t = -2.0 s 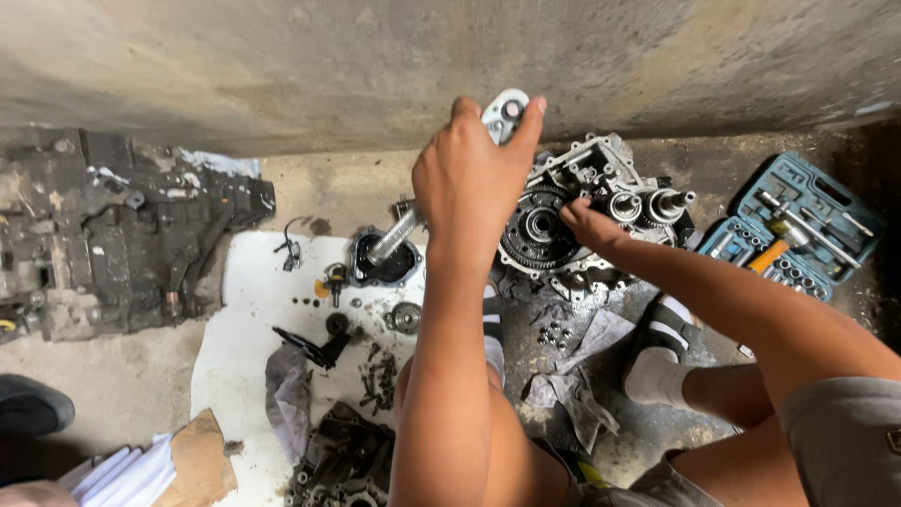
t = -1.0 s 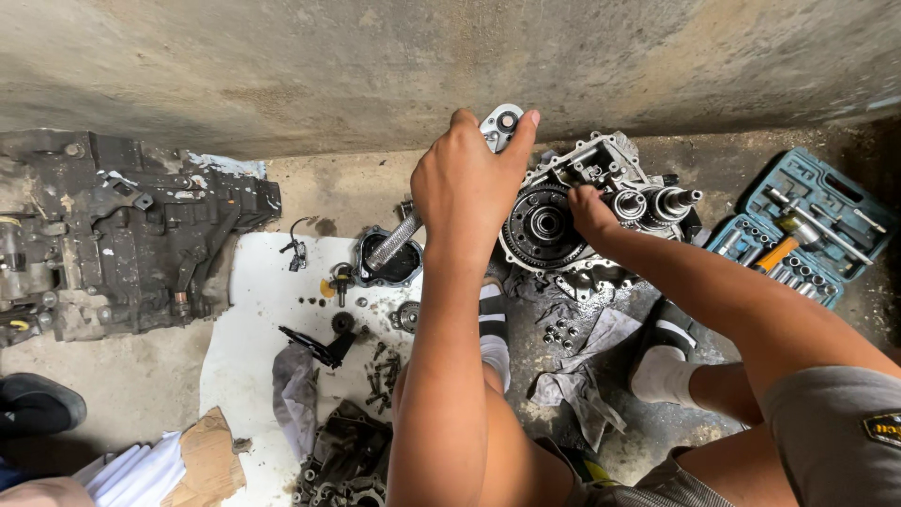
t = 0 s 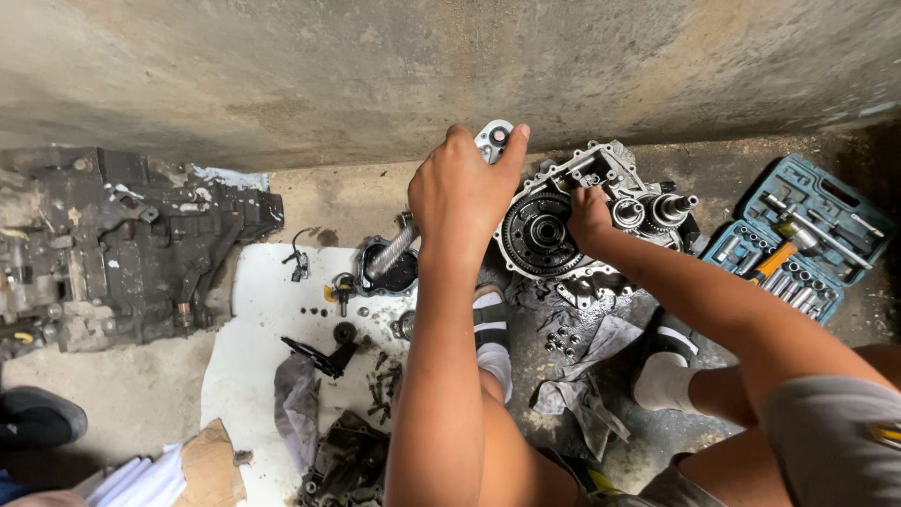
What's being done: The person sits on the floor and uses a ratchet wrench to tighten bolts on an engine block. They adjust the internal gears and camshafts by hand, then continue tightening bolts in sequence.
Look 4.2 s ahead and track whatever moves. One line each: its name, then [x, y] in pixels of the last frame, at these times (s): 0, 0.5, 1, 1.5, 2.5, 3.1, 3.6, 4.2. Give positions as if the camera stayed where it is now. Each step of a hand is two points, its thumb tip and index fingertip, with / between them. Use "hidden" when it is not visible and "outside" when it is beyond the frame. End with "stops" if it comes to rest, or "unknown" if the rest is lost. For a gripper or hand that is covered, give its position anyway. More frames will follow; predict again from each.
chrome ratchet wrench with extension: [428, 211] [468, 225] [482, 176] [481, 166] [505, 138] [505, 171] [482, 169] [521, 193]
left hand: [522, 130]/[473, 159] [548, 209]/[518, 192] [544, 199]/[539, 166] [529, 197]/[531, 166] [526, 177]/[546, 170] [521, 176]/[509, 161] [520, 189]/[541, 178] [520, 206]/[542, 171]
right hand: [586, 227]/[585, 209] [683, 247]/[708, 214] [706, 238]/[729, 220] [694, 238]/[719, 224] [679, 249]/[700, 235] [678, 253]/[699, 235] [670, 254]/[690, 236] [666, 251]/[687, 240]

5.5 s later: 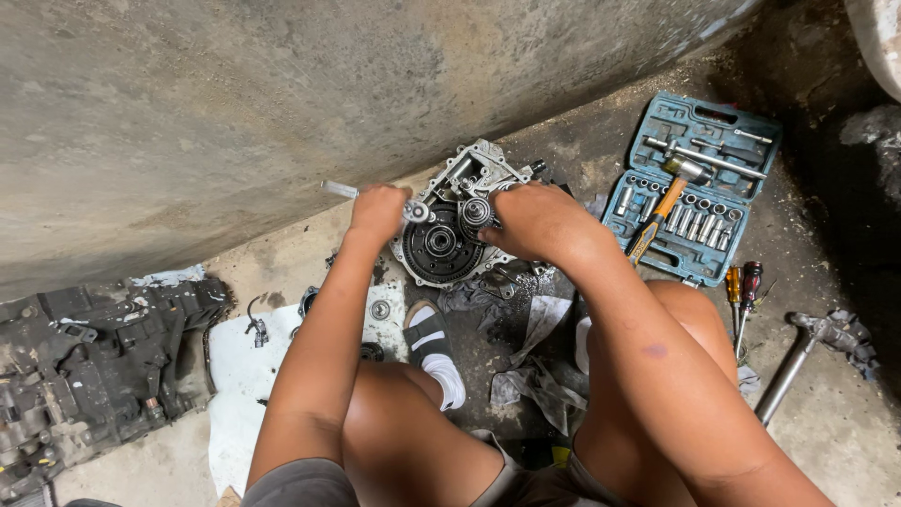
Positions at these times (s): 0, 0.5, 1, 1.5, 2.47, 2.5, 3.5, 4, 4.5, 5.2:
chrome ratchet wrench with extension: [373, 199] [394, 241] [436, 227] [434, 226] [420, 215] [422, 213] [440, 194] [436, 223] [443, 205] [444, 204]
left hand: [396, 215]/[409, 200] [420, 199]/[397, 210] [420, 178]/[423, 194] [414, 181]/[423, 196] [386, 184]/[402, 202] [386, 186]/[402, 205] [411, 211]/[413, 203] [415, 201]/[417, 197] stops
right hand: [485, 240]/[511, 221] [482, 239]/[506, 219] [458, 246]/[474, 234] [456, 261]/[460, 243] [448, 236]/[447, 221] [452, 226]/[451, 209] [478, 203]/[475, 194] [455, 265]/[456, 248] [470, 215]/[468, 202] [468, 218]/[467, 211]

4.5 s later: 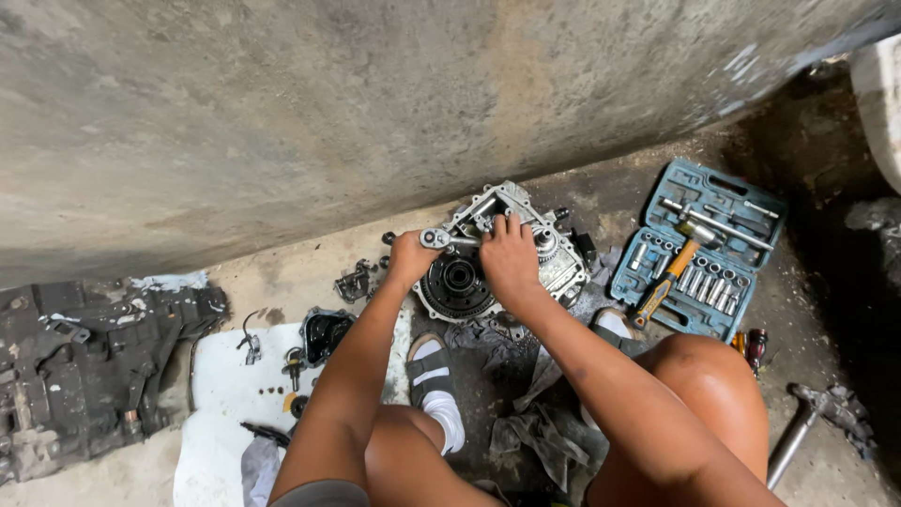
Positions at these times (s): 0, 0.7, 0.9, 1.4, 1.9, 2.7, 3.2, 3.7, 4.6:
chrome ratchet wrench with extension: [470, 244] [471, 243] [454, 268] [463, 256] [468, 251] [456, 263] [469, 239] [473, 255] [465, 264]
right hand: [498, 257]/[497, 244] [495, 259]/[494, 252] [461, 293]/[475, 289] [479, 278]/[482, 270] [489, 269]/[489, 260] [460, 284]/[472, 281] [486, 255]/[487, 250] [485, 274]/[491, 266] [468, 290]/[476, 289]

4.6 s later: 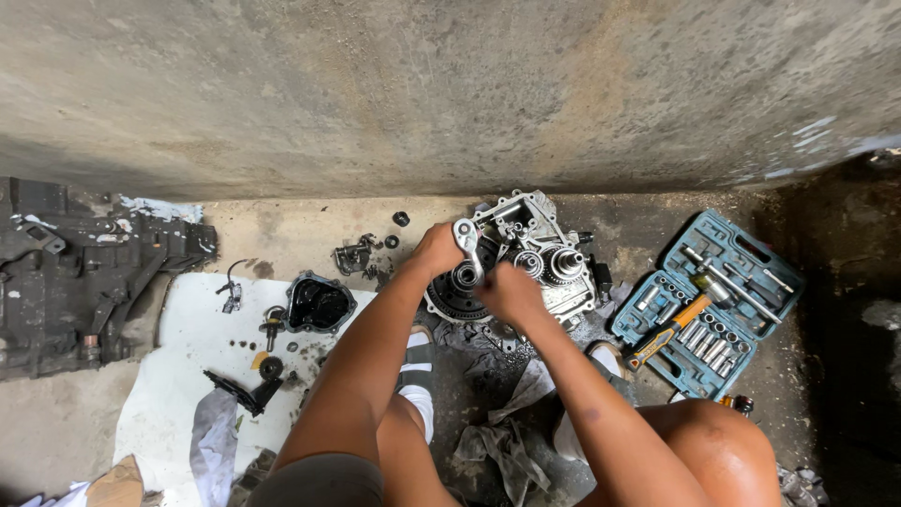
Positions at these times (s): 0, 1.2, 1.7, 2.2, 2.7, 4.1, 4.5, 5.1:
chrome ratchet wrench with extension: [477, 268] [492, 250] [472, 286] [504, 233] [584, 267] [681, 261] [608, 223] [571, 219]
left hand: [477, 237]/[467, 238] [462, 242]/[459, 236] [472, 239]/[469, 237] [440, 252]/[443, 246] outside [450, 277]/[445, 269] [474, 260]/[461, 251] [473, 250]/[460, 253]
right hand: [476, 295]/[484, 296] [504, 276]/[508, 275] [465, 295]/[477, 299] [500, 241]/[510, 240] [587, 281]/[603, 271] [669, 282]/[673, 272] [601, 240]/[609, 231] [572, 242]/[578, 233]

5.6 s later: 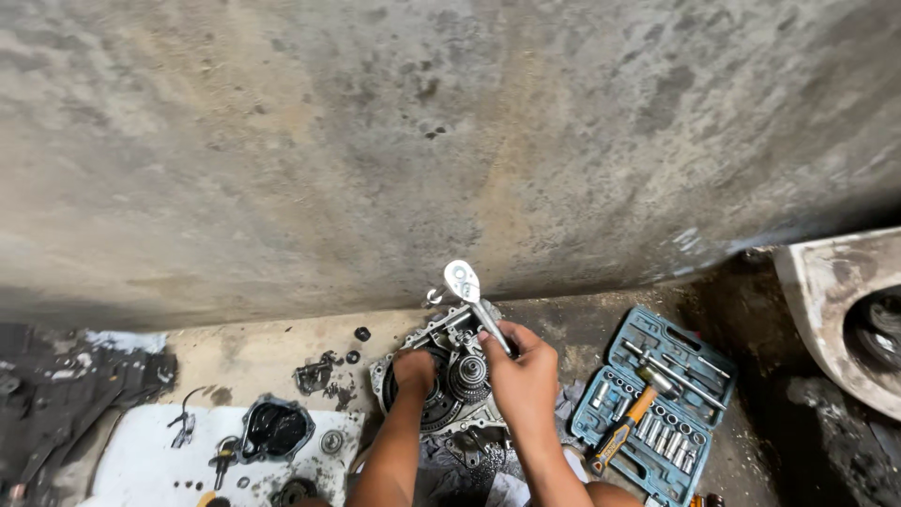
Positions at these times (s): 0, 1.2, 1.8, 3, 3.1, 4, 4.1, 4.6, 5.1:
chrome ratchet wrench with extension: [486, 320] [505, 316] [507, 315] [502, 321] [502, 323] [558, 319] [567, 326] [565, 340] [553, 344]
small dark bolt: hidden hidden hidden hidden hidden [421, 450] [433, 474] outside outside
left hand: [433, 359]/[423, 362] [431, 354]/[422, 358] [434, 357]/[423, 361] [435, 359]/[417, 363] [434, 357]/[416, 365] [410, 446]/[428, 435] [420, 454]/[440, 449] [457, 501]/[439, 501] [464, 502]/[452, 493]
right hand: [484, 332]/[487, 328] [506, 335]/[506, 328] [507, 335]/[507, 331] [505, 339]/[502, 337] [504, 340]/[503, 336] [561, 340]/[561, 338] [568, 346]/[566, 344] [565, 356]/[566, 355] [552, 357]/[554, 354]

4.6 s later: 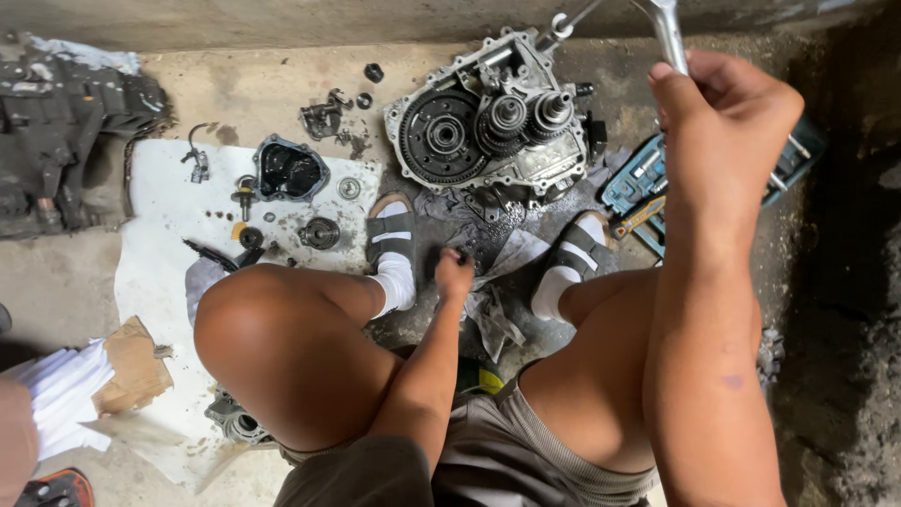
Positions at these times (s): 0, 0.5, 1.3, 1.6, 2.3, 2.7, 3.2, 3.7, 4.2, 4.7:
chrome ratchet wrench with extension: [672, 39] [661, 32] [590, 66] [524, 168] [420, 135] [394, 116] [401, 72] [400, 63] [443, 142] [422, 79]
left hand: [474, 246]/[457, 244] [481, 247]/[469, 239] outside/[334, 3] [367, 118]/[346, 109] [330, 45]/[314, 50] [331, 25]/[320, 38] [335, 34]/[320, 40] [323, 29]/[318, 44] [373, 43]/[367, 46] [425, 131]/[430, 66]
right hand: [662, 66]/[663, 68] [653, 54]/[655, 53] [585, 103]/[591, 99] [515, 93]/[523, 69] [453, 45]/[451, 65] [463, 40]/[444, 42] [438, 47]/[416, 44] [425, 61]/[444, 79] [407, 105]/[418, 100] [417, 73]/[410, 53]

